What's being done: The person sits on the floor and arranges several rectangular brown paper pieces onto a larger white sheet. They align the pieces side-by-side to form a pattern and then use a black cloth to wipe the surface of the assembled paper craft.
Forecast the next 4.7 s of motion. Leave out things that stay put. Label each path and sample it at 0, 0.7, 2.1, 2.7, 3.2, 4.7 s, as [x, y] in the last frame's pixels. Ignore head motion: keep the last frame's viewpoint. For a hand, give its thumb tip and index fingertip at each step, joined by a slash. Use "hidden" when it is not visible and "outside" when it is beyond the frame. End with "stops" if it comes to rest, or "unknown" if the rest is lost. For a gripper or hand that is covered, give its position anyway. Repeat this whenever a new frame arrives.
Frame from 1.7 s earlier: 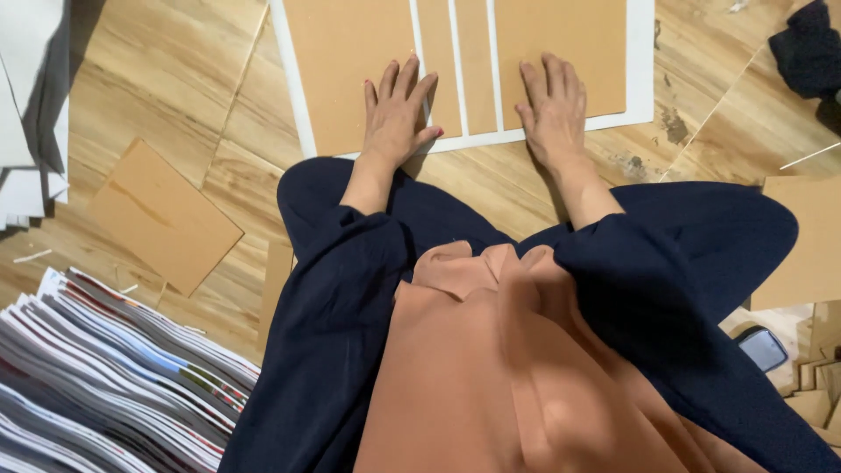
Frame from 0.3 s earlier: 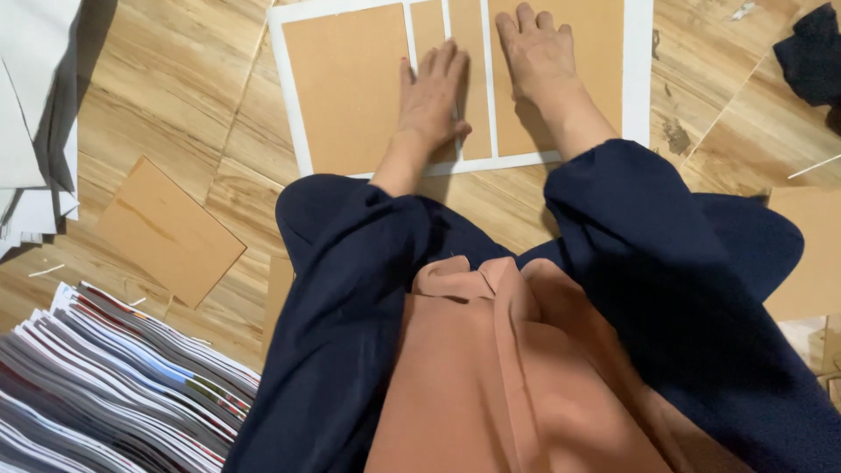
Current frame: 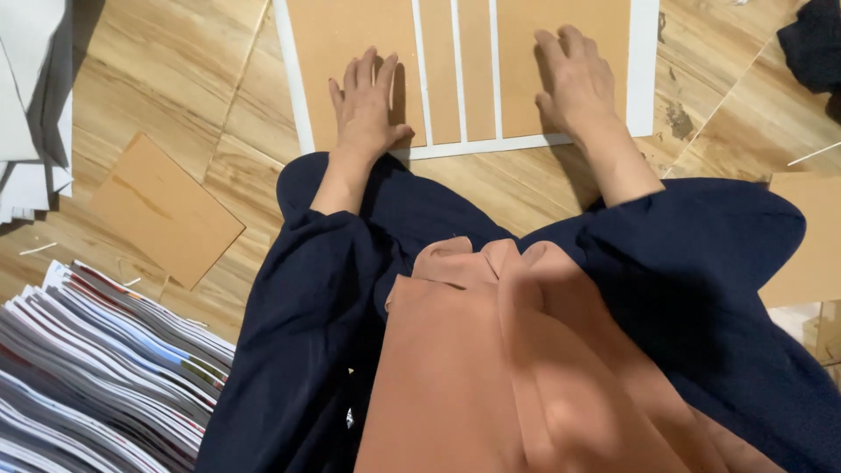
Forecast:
black cloth: [811, 47] [811, 47] [811, 47] [734, 73] [680, 129] [584, 119]
left hand: [408, 131]/[393, 57] [399, 128]/[396, 76] [460, 115]/[482, 66] [498, 140]/[510, 96] [484, 167]/[479, 166] [471, 198]/[473, 196]
right hand: [543, 96]/[540, 36] [553, 112]/[541, 62] [642, 39]/[649, 13] [735, 79]/[744, 81] [678, 114]/[693, 101] [681, 122]/[675, 104]

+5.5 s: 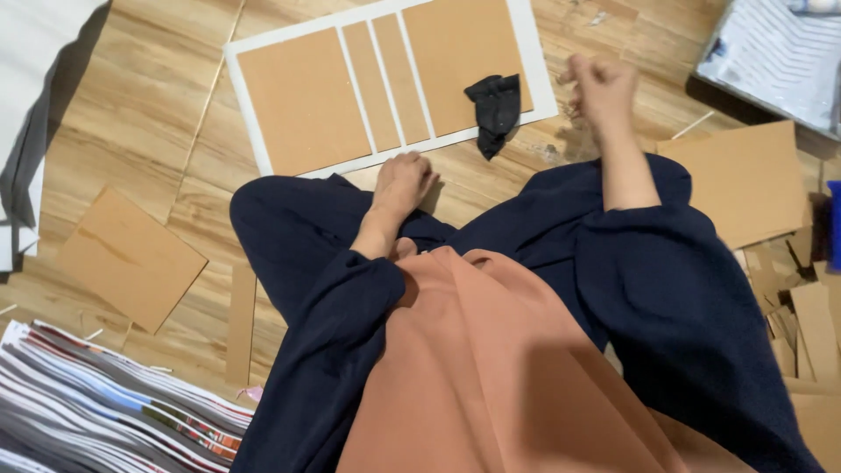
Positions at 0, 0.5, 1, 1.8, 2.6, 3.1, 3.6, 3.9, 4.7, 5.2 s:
black cloth: [495, 112] [476, 101] [411, 8] [539, 86] [459, 41] [449, 10] [513, 35] [532, 94] [586, 70] [619, 55]
left hand: [436, 174]/[426, 174] [451, 168]/[445, 127] [451, 161]/[442, 119] [455, 166]/[445, 122] [441, 101]/[448, 80] [443, 88]/[447, 67] [446, 88]/[449, 74] [445, 97]/[463, 67] [449, 84]/[459, 61] [423, 106]/[404, 57]
right hand: [571, 62]/[562, 71] [483, 120]/[472, 104] [422, 30]/[414, 27] [549, 97]/[529, 91] [454, 54]/[448, 51] [460, 15]/[446, 6] [527, 44]/[509, 39] [548, 105]/[530, 101] unknown

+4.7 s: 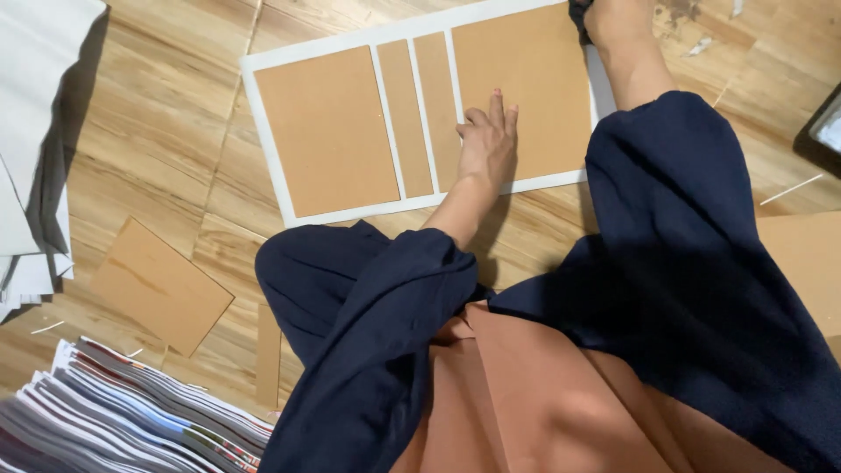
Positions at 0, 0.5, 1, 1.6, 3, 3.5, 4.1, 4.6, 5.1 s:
white sheet with brown cardboard panels: [423, 114] [423, 114] [423, 114] [431, 126] [488, 158] [487, 139] [488, 107] [395, 37] outside
black cloth: [667, 135] [714, 118] [662, 166] [728, 162] stops
left hand: [499, 138]/[513, 107] [466, 171]/[448, 117] [292, 184]/[273, 184] [297, 191]/[275, 193] [364, 198]/[345, 182] [338, 205]/[328, 194] [283, 233]/[264, 225] [183, 274]/[140, 270] [10, 386]/outside

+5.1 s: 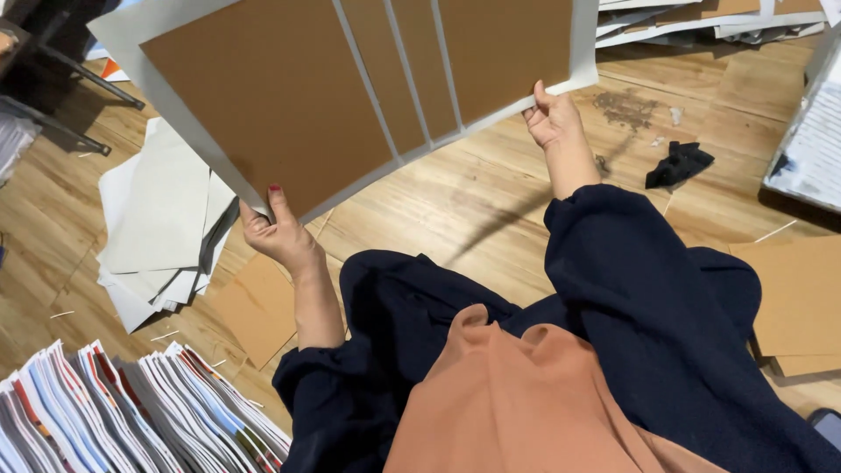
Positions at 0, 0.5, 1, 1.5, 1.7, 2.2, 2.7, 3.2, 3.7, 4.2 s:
white sheet with brown cardboard panels: [401, 63] [414, 66] [419, 73] [424, 80] [426, 83] [430, 80] [452, 80] [489, 84] [489, 121] [494, 124]
left hand: [272, 184]/[252, 174] [280, 185]/[268, 178] [283, 189]/[270, 180] [288, 189]/[277, 181] [289, 189]/[278, 181] [293, 187]/[285, 181] [312, 182]/[304, 176] [364, 227]/[355, 226] [433, 284]/[411, 298] [438, 290]/[417, 298]
right hand: [534, 82]/[541, 69] [544, 80]/[553, 67] [547, 84]/[554, 72] [551, 84]/[559, 74] [552, 84]/[558, 76] [558, 85]/[566, 75] [578, 89]/[587, 78] [605, 70]/[612, 61] [603, 56]/[607, 46] [607, 55]/[612, 44]

